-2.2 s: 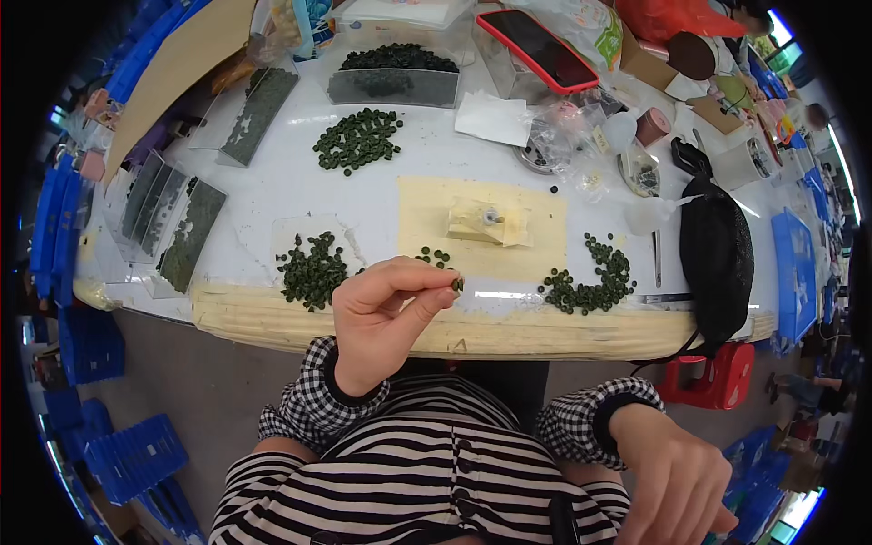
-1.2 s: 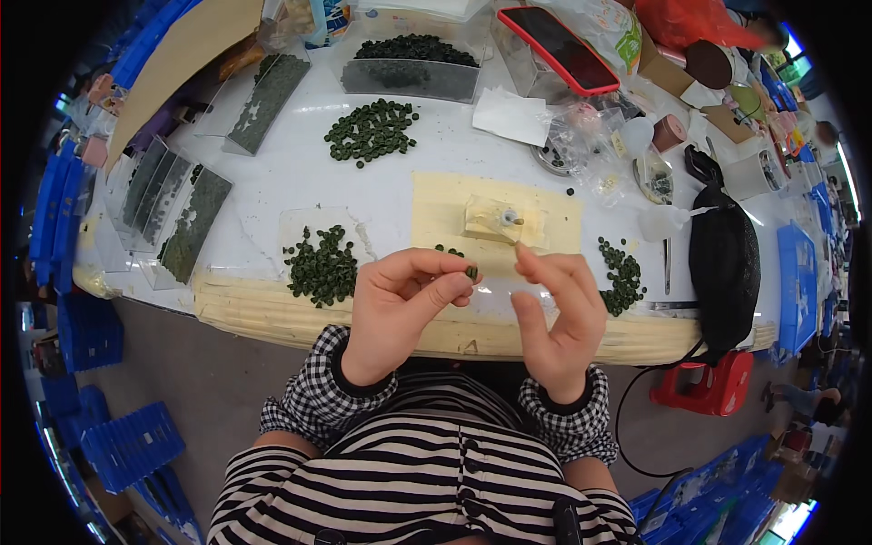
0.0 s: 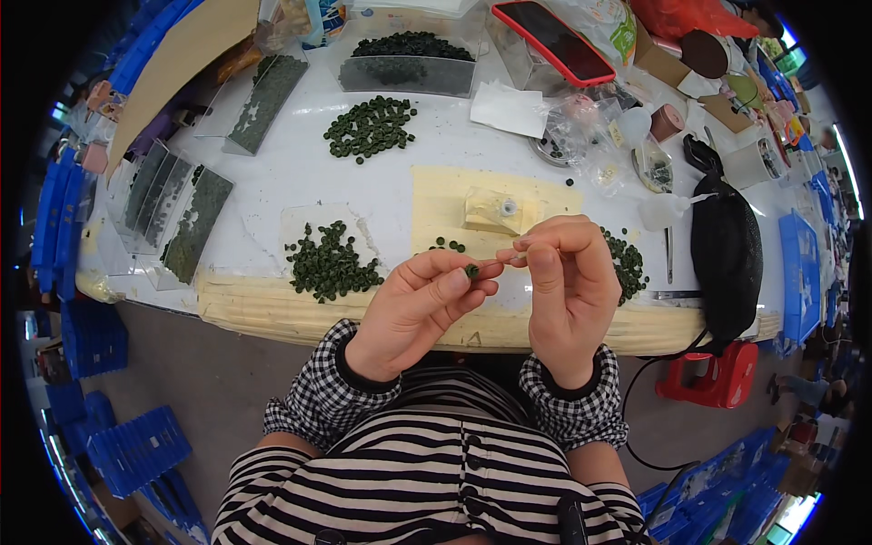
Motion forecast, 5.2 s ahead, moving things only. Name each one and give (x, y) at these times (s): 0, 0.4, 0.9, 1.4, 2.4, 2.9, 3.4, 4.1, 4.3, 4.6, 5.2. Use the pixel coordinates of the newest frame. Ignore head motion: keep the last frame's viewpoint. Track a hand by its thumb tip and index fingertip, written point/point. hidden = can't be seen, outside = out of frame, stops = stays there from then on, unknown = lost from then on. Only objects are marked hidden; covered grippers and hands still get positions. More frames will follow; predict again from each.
thin needle applicator: (507, 263) (531, 207) (517, 211) stops
small dark green button: (462, 261) (464, 262) (467, 268) (478, 278) (480, 285) (482, 288) (480, 288) (482, 287) (482, 289) (481, 293) (476, 294)
right hand: (527, 249)/(529, 245) (544, 200)/(555, 204) (518, 257)/(522, 229) (485, 308)/(482, 275) (484, 319)/(483, 284) (486, 319)/(484, 287) (482, 318)/(482, 287) (488, 317)/(486, 281) (489, 311)/(488, 275) (491, 312)/(490, 276) (553, 283)/(563, 249)

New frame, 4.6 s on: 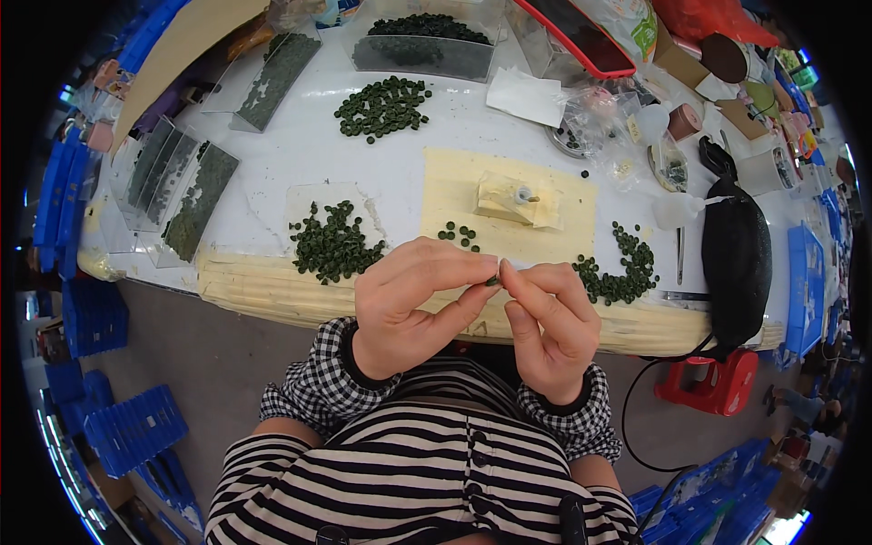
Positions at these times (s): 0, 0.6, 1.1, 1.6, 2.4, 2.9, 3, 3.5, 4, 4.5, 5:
small dark green button: (492, 281) (486, 282) (462, 269) (462, 268) hidden hidden hidden hidden hidden hidden hidden
small dark green button piece: hidden hidden hidden hidden (539, 281) (530, 284) (527, 283) (517, 280) stops
left hand: (484, 286)/(491, 264) (482, 288)/(487, 268) (450, 270)/(456, 255) (384, 272)/(381, 261) (492, 281)/(513, 261) (495, 294)/(509, 271) stops
right hand: (501, 301)/(503, 264) (565, 275)/(577, 241) (572, 278)/(576, 271) (556, 273)/(561, 268) (538, 292)/(538, 274) (526, 298)/(529, 282) (525, 295)/(527, 282) (517, 293)/(526, 281) (517, 295)/(526, 281) (514, 306)/(519, 277) (509, 310)/(514, 281)

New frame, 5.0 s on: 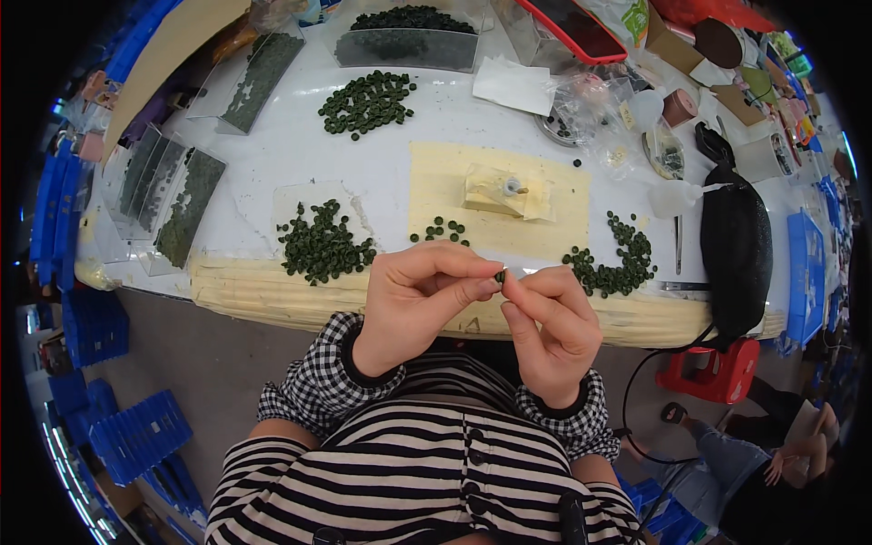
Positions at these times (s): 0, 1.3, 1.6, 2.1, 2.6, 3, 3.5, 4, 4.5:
thin needle applicator: (520, 191) (520, 191) (520, 191) (522, 187) (518, 246) (505, 248) (537, 204) (520, 189) (520, 189)
small dark green button piece: (499, 277) (497, 283) (497, 277) (473, 245) (476, 252) (475, 251) (472, 247) stops
small dark green button piece: (501, 277) (500, 282) (500, 277) (474, 244) (478, 252) (476, 250) (474, 247) stops
left hand: (483, 287)/(495, 266) (481, 292)/(493, 274) (480, 288)/(492, 267) (451, 245)/(472, 234) (452, 248)/(481, 238) (452, 247)/(482, 237) (452, 248)/(476, 235) (447, 246)/(469, 232) (446, 249)/(466, 234)
right hand: (500, 306)/(503, 276) (497, 309)/(499, 281) (497, 305)/(500, 277) (530, 197)/(535, 177) (539, 237)/(542, 228) (523, 236)/(531, 231) (560, 199)/(566, 200) (532, 274)/(539, 260) (510, 273)/(513, 256)

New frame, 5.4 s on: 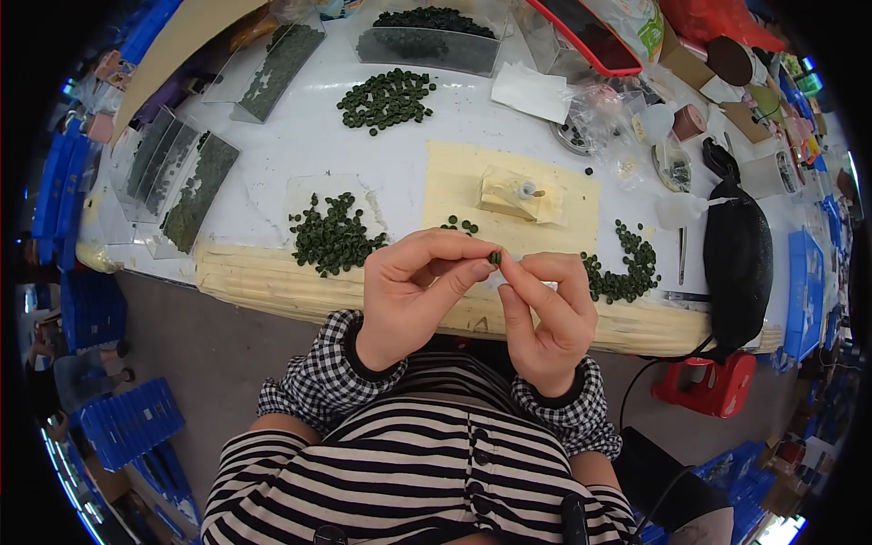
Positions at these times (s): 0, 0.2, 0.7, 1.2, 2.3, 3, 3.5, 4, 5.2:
small dark green button piece: (493, 258) (495, 262) (497, 264) (497, 269) (498, 275) (490, 291) hidden hidden hidden
small dark green button piece: (496, 258) (497, 262) (499, 264) (499, 269) (499, 275) (491, 289) hidden hidden hidden
left hand: (477, 270)/(487, 249) (480, 273)/(489, 255) (482, 274)/(488, 257) (483, 280)/(490, 260) (487, 285)/(497, 257) (485, 292)/(489, 274) (464, 294)/(473, 274) (382, 240)/(386, 226) (418, 265)/(422, 250)
right hand: (498, 286)/(502, 255) (498, 288)/(502, 258) (499, 293)/(506, 260) (494, 298)/(500, 266) (500, 296)/(504, 266) (525, 291)/(534, 259) (582, 268)/(589, 257) (543, 279)/(552, 274) (541, 289)/(544, 278)

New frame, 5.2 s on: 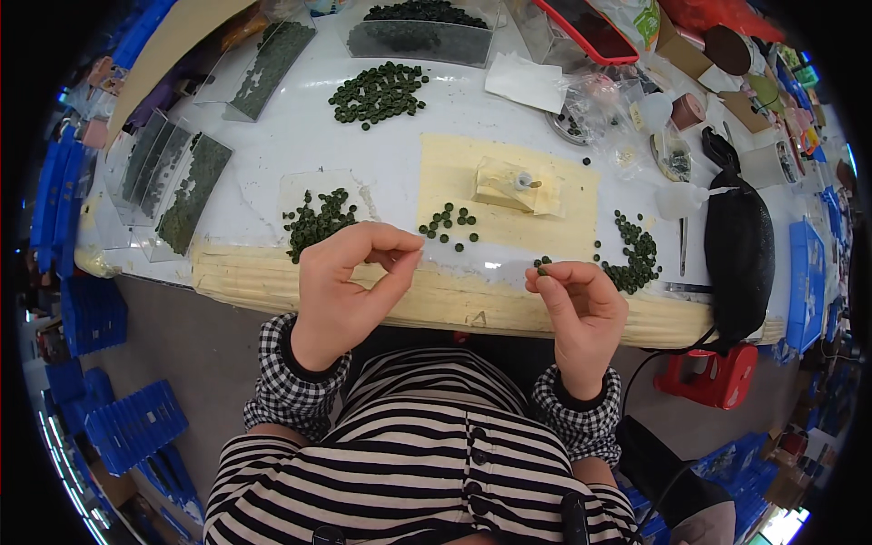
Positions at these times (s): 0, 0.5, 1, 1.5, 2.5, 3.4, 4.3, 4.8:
small dark green button piece: (542, 270) (532, 268) (516, 268) (505, 271) stops
left hand: (413, 260)/(416, 245) (478, 267)/(505, 252) (481, 273)/(498, 247) (485, 282)/(493, 262) (481, 280)/(494, 254) (480, 281)/(495, 264) stops
right hand: (540, 282)/(542, 270) (536, 274)/(528, 265) (518, 278)/(527, 268) (509, 281)/(520, 272) (506, 296)/(508, 267) (502, 309)/(506, 277) stops

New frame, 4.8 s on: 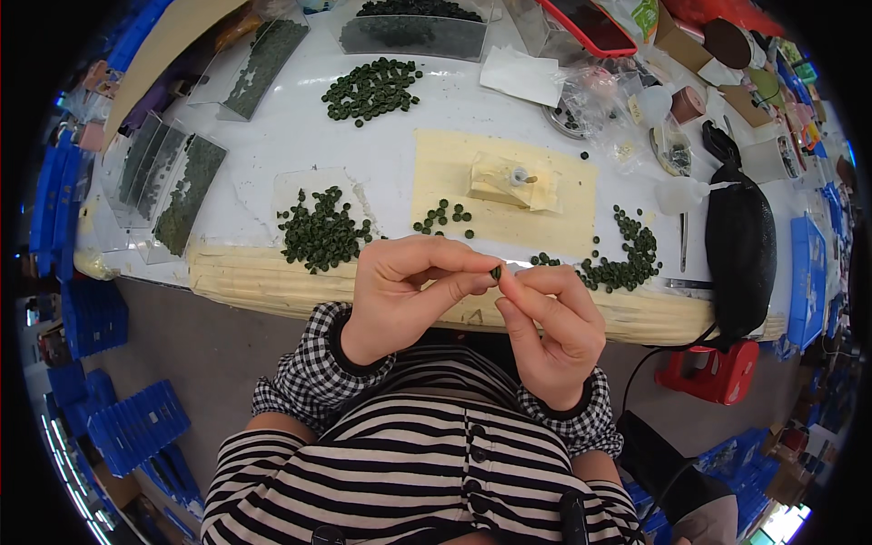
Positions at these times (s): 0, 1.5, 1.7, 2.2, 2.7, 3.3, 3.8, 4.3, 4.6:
thin needle applicator: (529, 178) (529, 178) (529, 178) (529, 178) (529, 178) (519, 238) (506, 251) (506, 252) (541, 184)
small dark green button piece: (495, 272) (484, 290) (479, 276) (486, 268) (475, 255) (470, 246) stops
small dark green button piece: (497, 272) (486, 289) (480, 276) (487, 268) (476, 255) (472, 246) stops
left hand: (477, 282)/(492, 262) (475, 296)/(482, 277) (469, 290)/(484, 263) (471, 279)/(493, 249) (461, 260)/(486, 240) (448, 246)/(486, 235) (455, 247)/(492, 238) (454, 245)/(491, 235) (458, 256)/(476, 229)

